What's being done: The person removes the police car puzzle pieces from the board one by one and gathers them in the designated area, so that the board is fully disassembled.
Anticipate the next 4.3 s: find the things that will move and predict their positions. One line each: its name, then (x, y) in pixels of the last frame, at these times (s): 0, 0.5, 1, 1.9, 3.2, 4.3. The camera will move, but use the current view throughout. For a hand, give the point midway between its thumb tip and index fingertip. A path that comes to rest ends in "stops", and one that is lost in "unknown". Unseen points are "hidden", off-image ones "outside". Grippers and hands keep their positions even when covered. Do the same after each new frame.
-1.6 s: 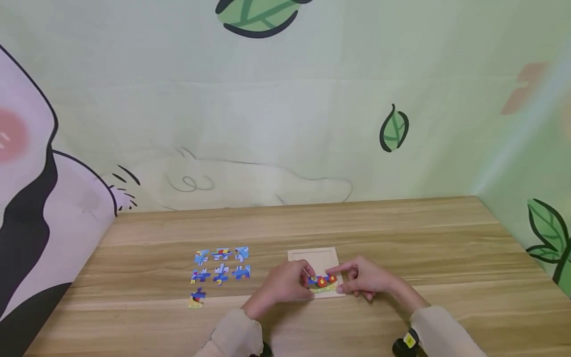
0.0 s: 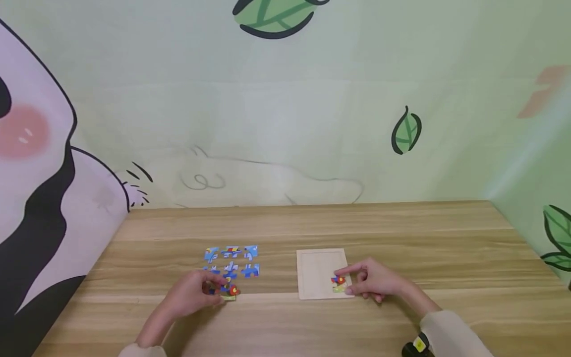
puzzle corner piece with red, blue and yellow-green detail: (338, 284) (338, 284) (338, 284) (340, 282) (331, 282) (248, 293)
left hand: (228, 284) (230, 284) (265, 275) (331, 274) (323, 275) (250, 285)

